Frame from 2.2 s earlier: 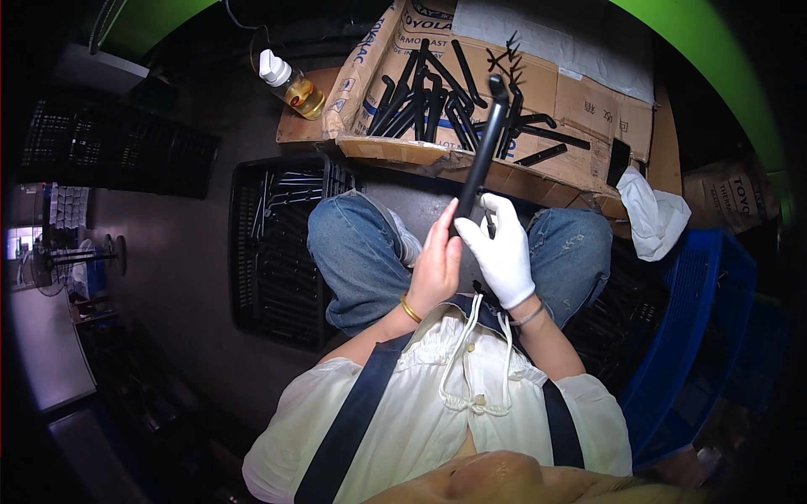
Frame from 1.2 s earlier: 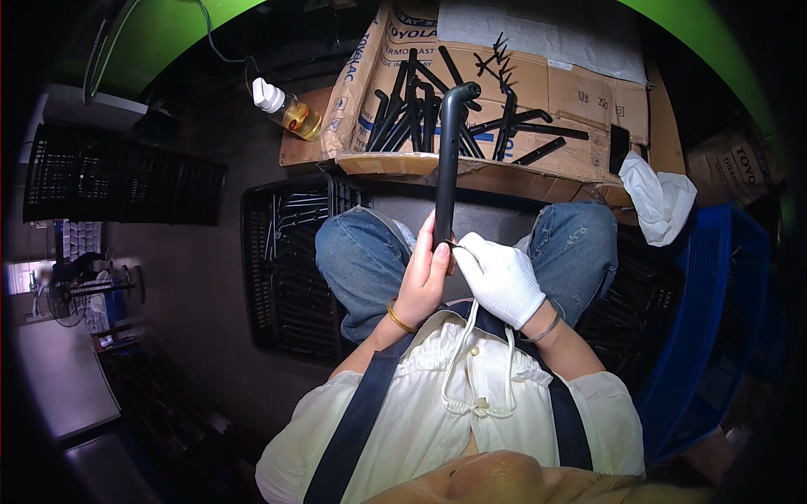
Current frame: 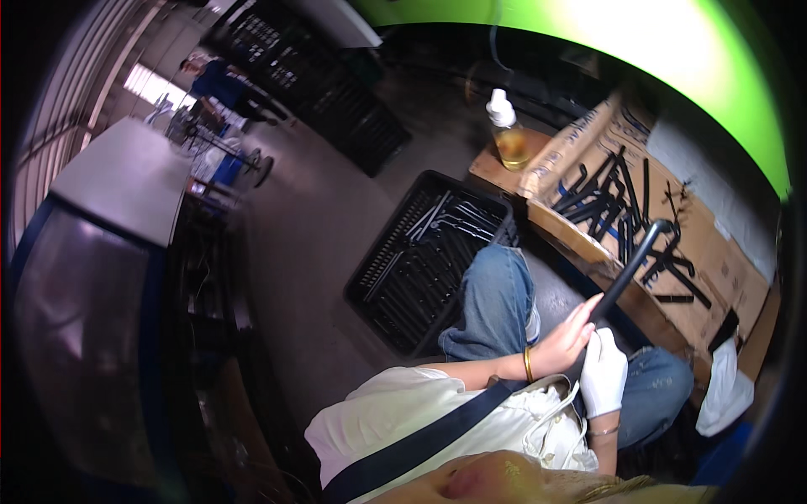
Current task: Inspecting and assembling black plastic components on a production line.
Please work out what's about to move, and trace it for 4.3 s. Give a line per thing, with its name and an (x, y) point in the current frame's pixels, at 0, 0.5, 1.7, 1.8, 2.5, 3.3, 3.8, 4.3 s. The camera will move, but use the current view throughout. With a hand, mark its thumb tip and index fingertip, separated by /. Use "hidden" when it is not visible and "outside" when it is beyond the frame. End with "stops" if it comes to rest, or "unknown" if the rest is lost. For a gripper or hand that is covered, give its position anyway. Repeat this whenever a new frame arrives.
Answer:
black plastic bent handle: (618, 285) (626, 340) (584, 337) (584, 336) (584, 335) (599, 326) (601, 335) (579, 322)
small thin deburring tool: hidden hidden (598, 343) (598, 343) (597, 343) (614, 329) (609, 323) (580, 335)
left hand: (589, 328)/(597, 296) (590, 347)/(593, 358) (587, 336)/(596, 335) (588, 336)/(595, 334) (586, 338)/(588, 332) (595, 330)/(600, 317) (590, 325)/(597, 328) (571, 331)/(570, 327)
right hand: (594, 335)/(591, 342) (678, 317)/(684, 306) (598, 353)/(601, 344) (597, 353)/(601, 344) (597, 351)/(599, 348) (597, 326)/(601, 313) (601, 326)/(599, 317) (578, 345)/(580, 343)

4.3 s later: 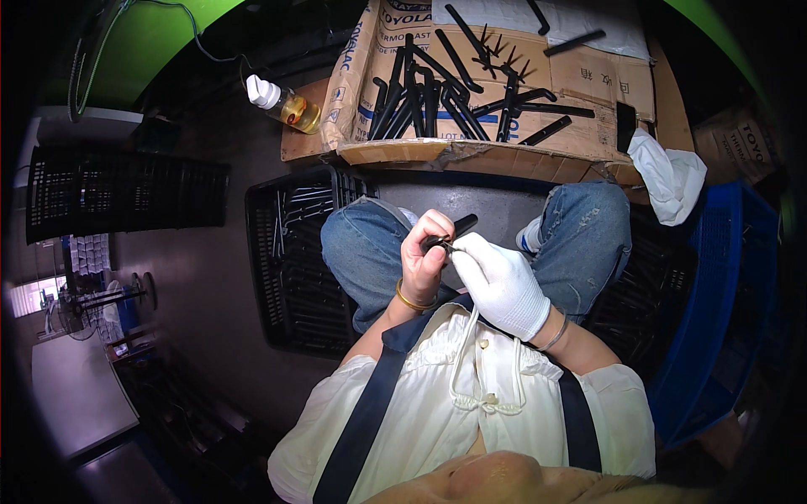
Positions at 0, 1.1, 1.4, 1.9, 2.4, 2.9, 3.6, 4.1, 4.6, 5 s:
black plastic bent handle: (446, 234) (438, 229) (431, 227) (436, 241) (430, 232) (443, 231) (421, 230) (399, 229) stops
small thin deburring tool: (454, 248) (455, 248) (495, 216) hidden hidden hidden hidden hidden hidden hidden
left hand: (440, 252)/(445, 243) (452, 254)/(442, 242) (437, 268)/(434, 253) (407, 232)/(437, 234) (353, 194)/(406, 189) (371, 190)/(418, 183) (348, 201)/(389, 187) (346, 206)/(366, 180) (349, 210)/(361, 190) (357, 212)/(369, 194)
right hand: (460, 260)/(461, 255) (458, 264)/(455, 260) (497, 229)/(493, 232) (451, 217)/(450, 230) (448, 273)/(471, 266) (452, 276)/(474, 271) (439, 280)/(455, 271) (423, 271)/(441, 271) (421, 272)/(434, 270) (423, 274)/(435, 273)

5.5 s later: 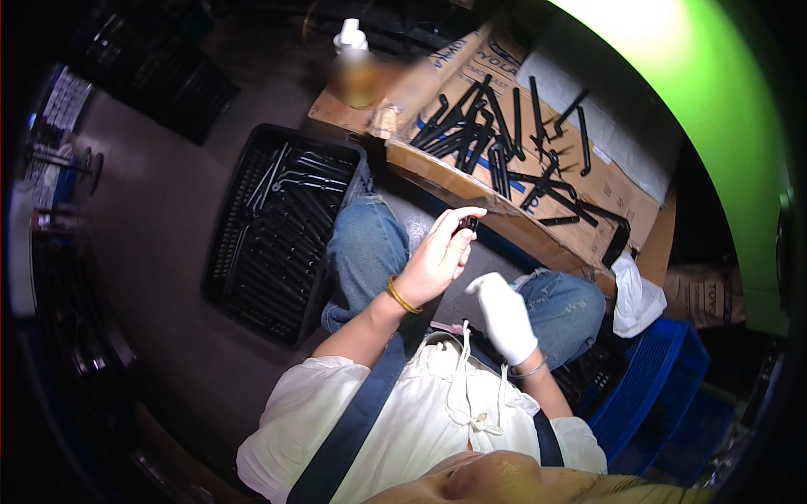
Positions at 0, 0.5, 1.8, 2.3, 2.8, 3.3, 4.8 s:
black plastic bent handle: (439, 277) (482, 263) (483, 266) (481, 273) (432, 252) (290, 231) hidden
small thin deburring tool: hidden (502, 267) (504, 267) (526, 262) hidden hidden (594, 274)
left hand: (468, 232)/(481, 216) (494, 264)/(502, 252) (489, 270)/(495, 258) (488, 275)/(494, 267) (400, 186)/(451, 195) (251, 195)/(263, 198) (499, 153)/(505, 157)
right hand: (476, 292)/(474, 291) (510, 280)/(509, 266) (510, 278)/(510, 272) (508, 256)/(508, 255) (418, 312)/(423, 306) (442, 291)/(442, 289) (589, 280)/(581, 266)

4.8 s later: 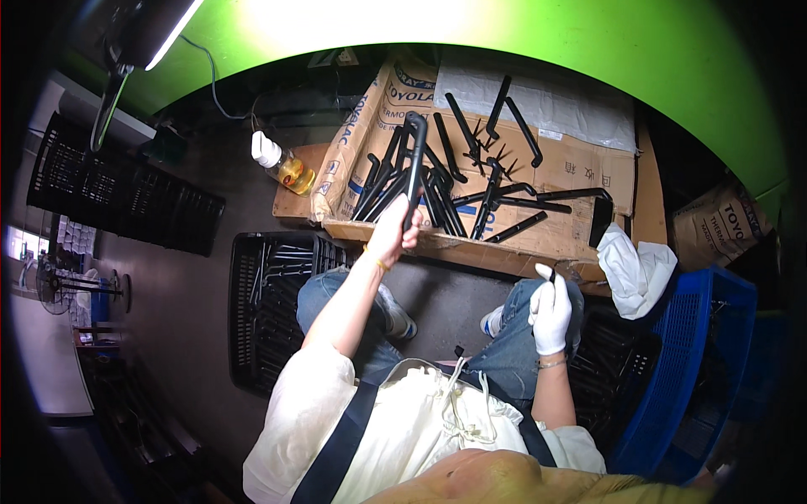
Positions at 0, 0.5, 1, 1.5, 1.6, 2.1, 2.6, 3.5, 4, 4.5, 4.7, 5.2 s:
black plastic bent handle: (415, 174) (454, 235) (451, 249) (443, 247) (439, 247) (450, 258) (455, 265) (460, 283) (467, 294) (419, 264) (412, 260) (409, 259)
small thin deburring tool: (554, 272) (469, 305) (452, 325) (450, 317) (448, 317) (474, 299) (488, 284) (435, 339) (437, 344) (430, 337) (424, 339) (422, 338)
left hand: (406, 195)/(420, 194) (438, 293)/(453, 269) (430, 308)/(442, 275) (435, 310)/(433, 274) (434, 309)/(430, 273) (425, 299)/(451, 292) (428, 298)/(461, 296) (426, 301)/(459, 310) (432, 308)/(462, 323) (399, 297)/(433, 297) (397, 301)/(427, 298) (393, 306)/(422, 300)
right hand: (547, 282)/(537, 269) (474, 316)/(465, 311) (451, 329)/(454, 331) (448, 328)/(455, 331) (446, 327)/(453, 329) (467, 304)/(472, 294) (480, 293)/(485, 287) (445, 347)/(447, 340) (453, 346)/(458, 344) (434, 345)/(438, 343) (421, 346)/(432, 346) (418, 346)/(429, 348)

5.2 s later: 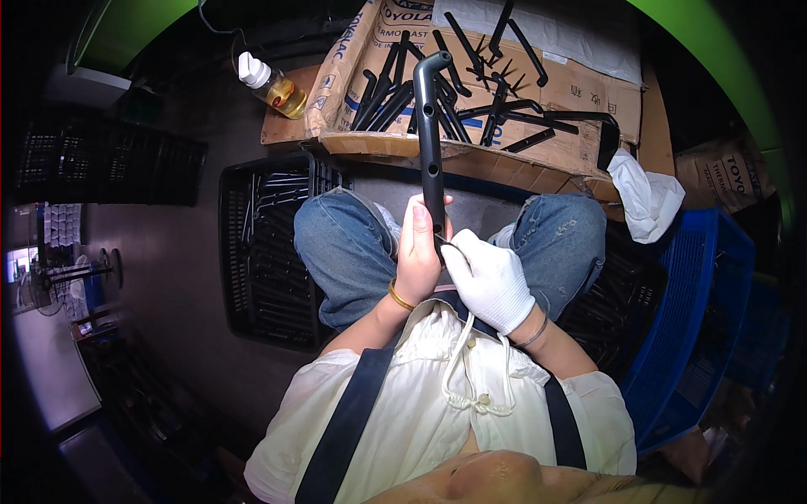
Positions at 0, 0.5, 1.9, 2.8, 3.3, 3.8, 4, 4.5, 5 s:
black plastic bent handle: (431, 155) (438, 156) (445, 156) (440, 163) (470, 189) (459, 178) (453, 173) (470, 182) (474, 184)
small thin deburring tool: (449, 244) (449, 246) (450, 247) (447, 252) (552, 163) (502, 191) (456, 250) (447, 254) (446, 255)
left hand: (417, 207)/(446, 201) (420, 203)/(451, 203) (421, 202)/(456, 205) (419, 208)/(452, 209) (455, 256)/(468, 224) (443, 263)/(449, 204) (437, 259)/(439, 198) (442, 266)/(447, 207) (446, 266)/(448, 208)
right hand: (446, 253)/(457, 257) (448, 254)/(457, 256) (449, 258)/(453, 254) (446, 261)/(456, 264) (538, 170)/(544, 157) (505, 204)/(500, 204) (472, 268)/(464, 253) (463, 266)/(465, 264) (461, 263)/(464, 263)

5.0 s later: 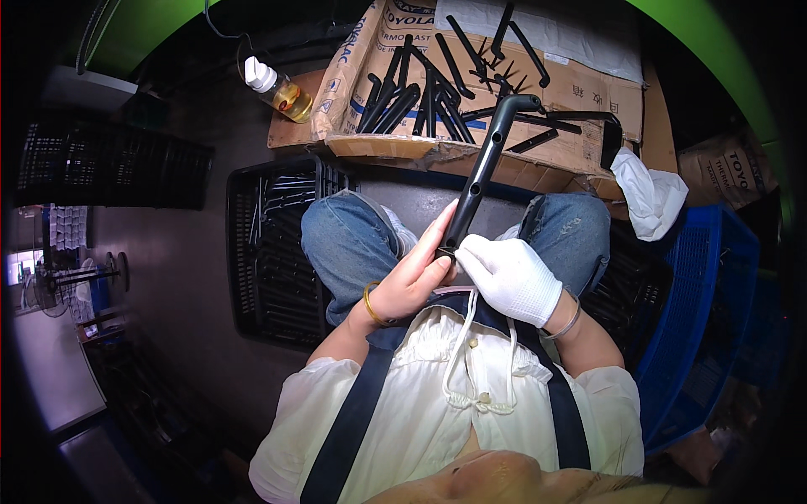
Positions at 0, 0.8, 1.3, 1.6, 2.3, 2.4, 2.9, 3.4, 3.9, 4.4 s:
black plastic bent handle: (478, 183) (483, 192) (485, 194) (480, 188) (482, 188) (484, 189) (458, 243) (429, 263) (425, 267) (413, 267)
small thin deburring tool: (451, 252) (449, 256) (450, 256) (448, 253) (454, 255) (464, 245) (512, 194) (477, 232) (470, 232) (502, 191)
left hand: (451, 263)/(453, 207) (446, 264)/(455, 211) (449, 263)/(456, 211) (446, 264)/(457, 211) (446, 262)/(456, 207) (450, 263)/(463, 210) (461, 256)/(471, 232) (448, 224)/(460, 218) (453, 229)/(459, 223) (434, 219)/(444, 215)
right hand: (466, 260)/(469, 260) (464, 263)/(466, 263) (467, 261)/(468, 264) (461, 257)/(460, 263) (464, 258)/(462, 263) (494, 219)/(485, 231) (486, 194)/(493, 194) (474, 238)/(470, 229) (472, 240)/(470, 231) (505, 205)/(502, 206)

